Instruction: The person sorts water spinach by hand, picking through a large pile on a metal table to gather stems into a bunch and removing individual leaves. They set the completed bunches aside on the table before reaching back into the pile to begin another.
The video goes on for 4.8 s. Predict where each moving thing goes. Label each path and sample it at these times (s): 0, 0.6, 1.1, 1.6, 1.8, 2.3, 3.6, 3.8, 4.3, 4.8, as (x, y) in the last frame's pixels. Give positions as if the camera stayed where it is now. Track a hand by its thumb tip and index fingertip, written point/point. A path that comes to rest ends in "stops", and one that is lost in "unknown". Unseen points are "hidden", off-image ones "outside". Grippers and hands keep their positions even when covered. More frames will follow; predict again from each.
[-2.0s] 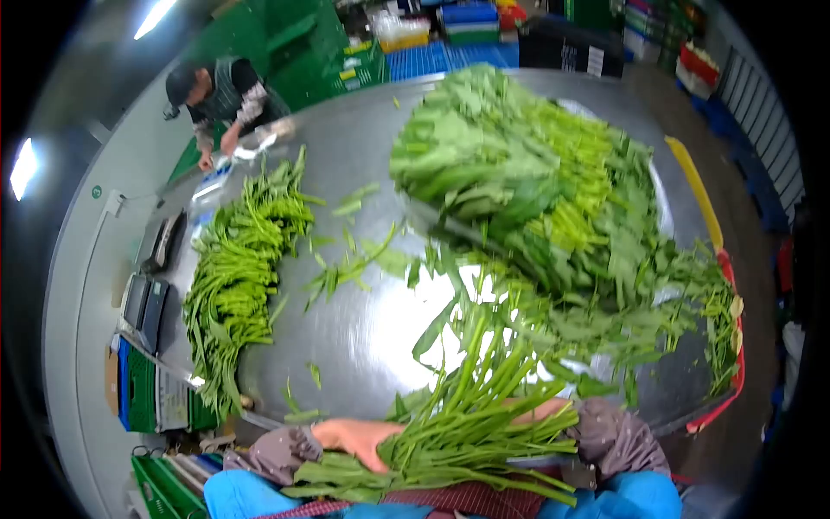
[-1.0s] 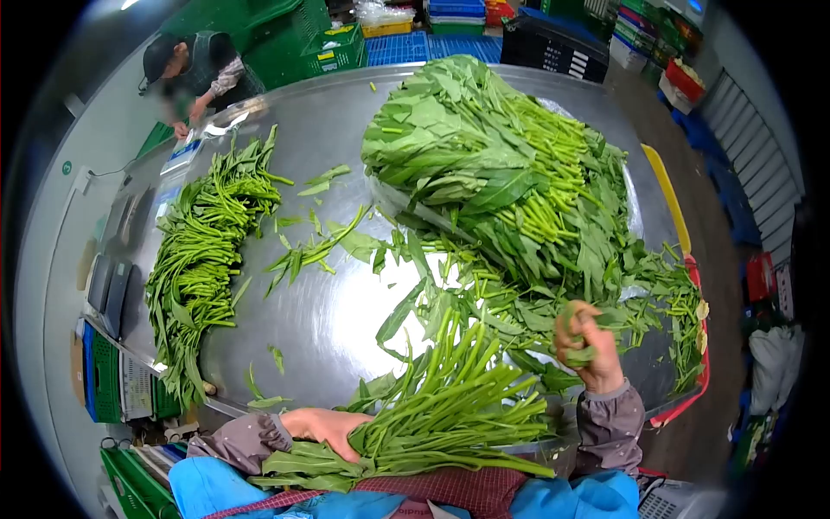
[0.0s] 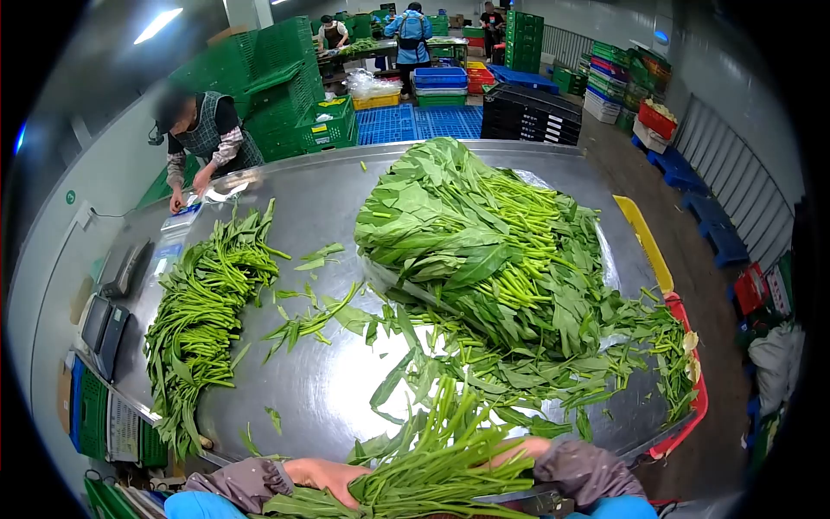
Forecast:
bunch of water spinach: (409, 483) (409, 488) (414, 488) (414, 488) (411, 494) (400, 490) (380, 487) (422, 435) (368, 374) (371, 400)
left hand: (362, 510)/(380, 484) (365, 512)/(387, 487) (364, 515)/(391, 491) (366, 515)/(392, 488) (362, 516)/(394, 492) (366, 516)/(399, 492) (364, 453)/(385, 410) (289, 413)/(291, 387) (373, 444)/(382, 432) (389, 451)/(393, 435)
right hand: (470, 476)/(445, 464) (558, 412)/(555, 409) (487, 420)/(477, 422) (445, 498)/(427, 489) (465, 487)/(447, 479) (537, 404)/(528, 381) outside/(463, 494) outside/(472, 480) (399, 455)/(399, 433) (406, 465)/(403, 443)

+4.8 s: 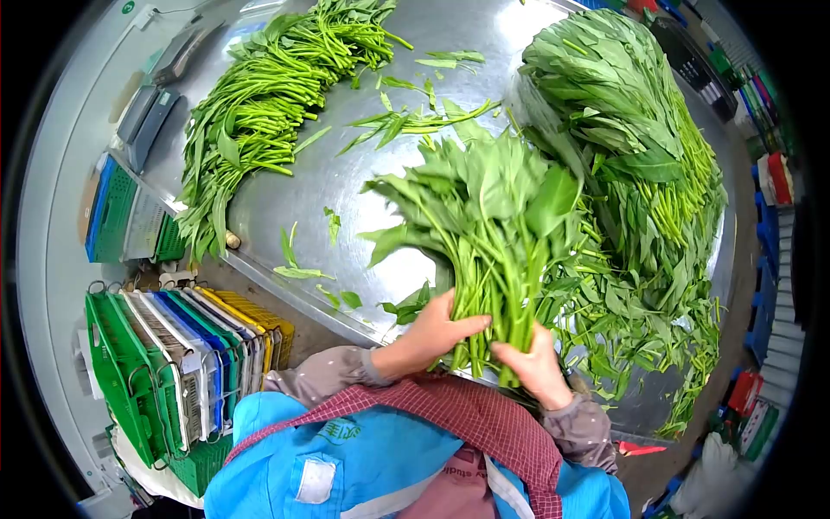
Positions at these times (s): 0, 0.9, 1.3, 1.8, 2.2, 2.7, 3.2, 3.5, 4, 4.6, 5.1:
bunch of water spinach: (486, 247) (478, 222) (281, 98) (353, 196) (259, 147) (455, 235) (456, 227) (271, 128) (464, 239) (461, 234) (456, 232)
left hand: (485, 322)/(491, 301) (416, 304)/(424, 274) (294, 164)/(276, 115) (370, 268)/(388, 248) (315, 239)/(330, 200) (435, 315)/(445, 305) (406, 289)/(413, 266) (327, 208)/(341, 179) (446, 314)/(465, 311) (466, 329)/(489, 321) (466, 333)/(484, 324)
right hand: (494, 348)/(497, 316) (540, 332)/(547, 308) (634, 288)/(635, 261) (539, 328)/(556, 309) (597, 305)/(589, 271) (520, 330)/(501, 319) (517, 332)/(519, 314) (551, 314)/(546, 290) (486, 329)/(491, 301) (518, 304)/(526, 300) (497, 283)/(507, 272)

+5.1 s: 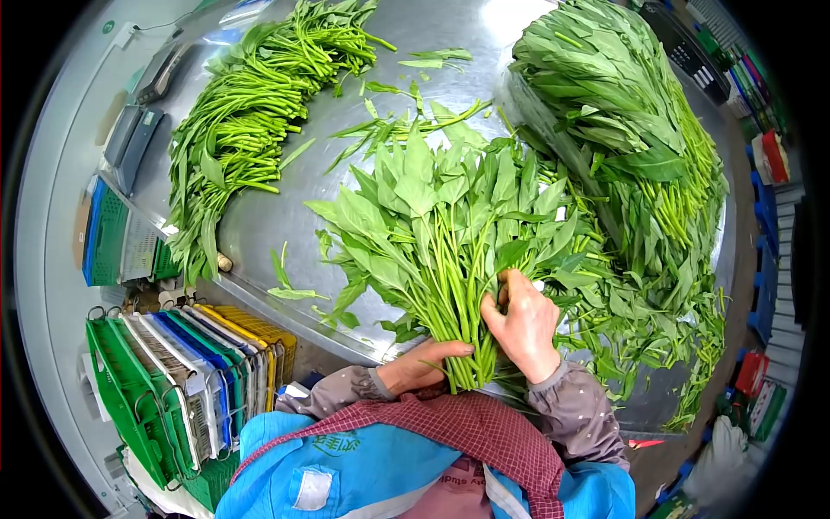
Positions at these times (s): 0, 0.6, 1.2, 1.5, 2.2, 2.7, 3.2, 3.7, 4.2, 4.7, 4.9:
bunch of water spinach: (451, 247) (453, 250) (456, 255) (464, 260) (468, 256) (453, 262) (458, 255) (460, 259) (454, 259) stops
right hand: (496, 298)/(507, 286) (496, 331)/(496, 319) (537, 393)/(529, 377) (528, 340)/(533, 330) (550, 346)/(554, 319) (497, 327)/(505, 309) (494, 320)/(503, 321) (493, 325)/(501, 322) (476, 396)/(486, 390) (523, 327)/(527, 305) (500, 309)/(506, 305)

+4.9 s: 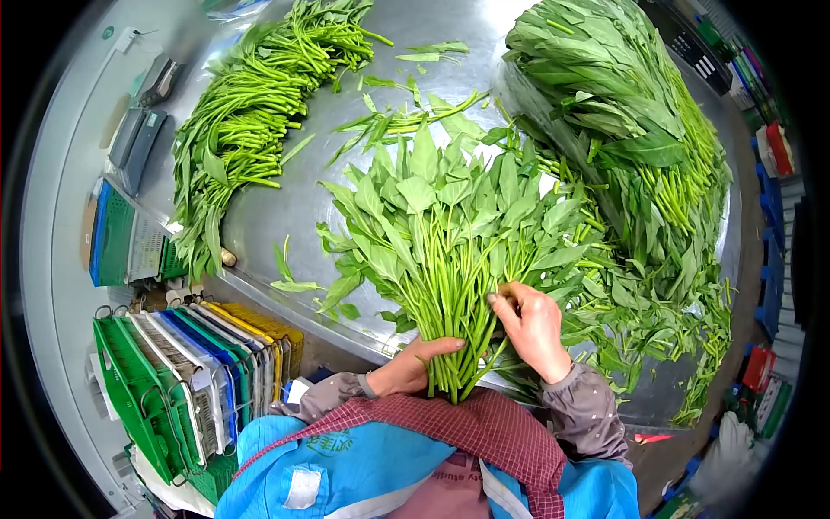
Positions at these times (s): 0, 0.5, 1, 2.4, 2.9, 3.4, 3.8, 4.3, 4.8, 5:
bunch of water spinach: (449, 247) (453, 250) (450, 248) (464, 233) (455, 243) (454, 244) (460, 245) (467, 244) (461, 247) (458, 217)
left hand: (463, 342)/(479, 322) (468, 342)/(484, 321) (467, 344)/(479, 320) (480, 368)/(492, 326) (481, 357)/(491, 326) (484, 358)/(484, 324) (483, 355)/(485, 330) (490, 342)/(490, 321) (483, 348)/(485, 321) (481, 332)/(479, 299)
right hand: (498, 297)/(504, 294) (515, 301)/(516, 296) (502, 302)/(510, 308) (478, 347)/(503, 304) (476, 326)/(500, 315) (473, 293)/(485, 292) (596, 340)/(581, 337) (453, 324)/(462, 314) (664, 331)/(645, 297) (488, 352)/(507, 298)

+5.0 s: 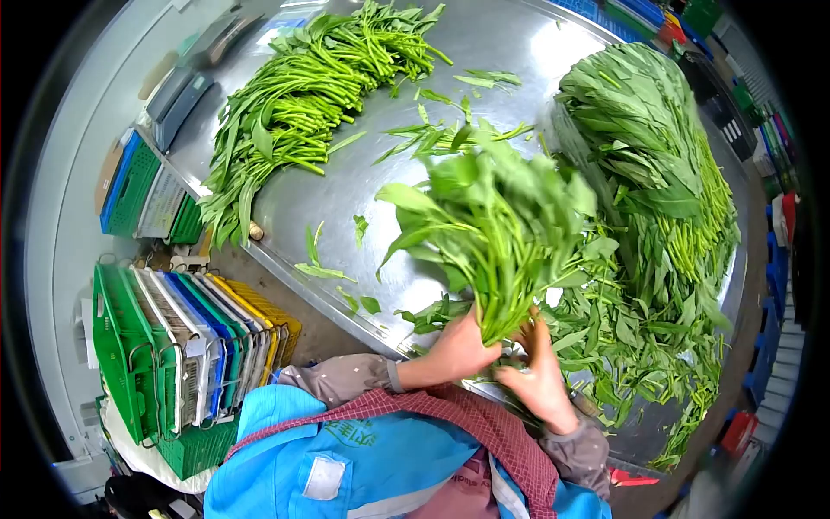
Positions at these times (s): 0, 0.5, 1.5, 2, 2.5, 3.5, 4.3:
bunch of water spinach: (495, 234) (507, 264) (499, 272) (501, 277) (500, 278) (496, 283) (487, 275)
left hand: (498, 341)/(502, 311) (472, 327)/(458, 308) (490, 349)/(499, 335) (497, 362)/(507, 342) (500, 363)/(508, 342) (495, 354)/(502, 359) (486, 339)/(497, 333)
right hand: (506, 358)/(528, 313) (535, 321)/(497, 319) (514, 327)/(502, 328) (518, 330)/(521, 338) (532, 337)/(536, 346) (505, 412)/(508, 403) (525, 344)/(503, 336)

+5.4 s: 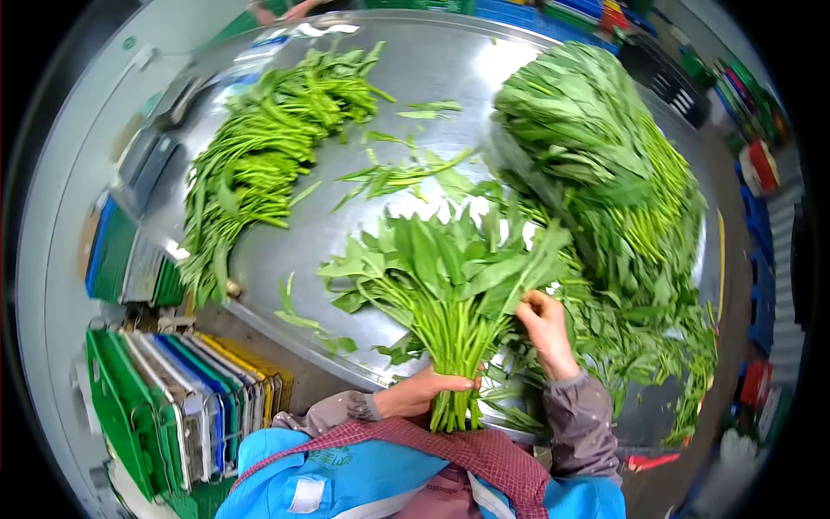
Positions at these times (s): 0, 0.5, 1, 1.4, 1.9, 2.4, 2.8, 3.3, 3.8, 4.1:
bunch of water spinach: (454, 298) (302, 224) (376, 251) (377, 249) (407, 140) (363, 66) (385, 53) (400, 42) stops
left hand: (471, 384)/(479, 364) (365, 289)/(363, 281) (310, 250)/(313, 239) (311, 252)/(314, 241) (329, 130)/(336, 108) (371, 92)/(382, 70) (390, 66)/(375, 68) (465, 204)/(470, 198) (450, 273)/(452, 268) (449, 284)/(454, 278)
right hand: (521, 303)/(523, 305) (551, 326)/(555, 343) (538, 335)/(542, 348) (529, 332)/(532, 343) (530, 326)/(530, 336) (529, 322)/(531, 330) (527, 327)/(525, 339) (677, 239)/(685, 224) (659, 162)/(667, 142) (657, 150)/(664, 131)

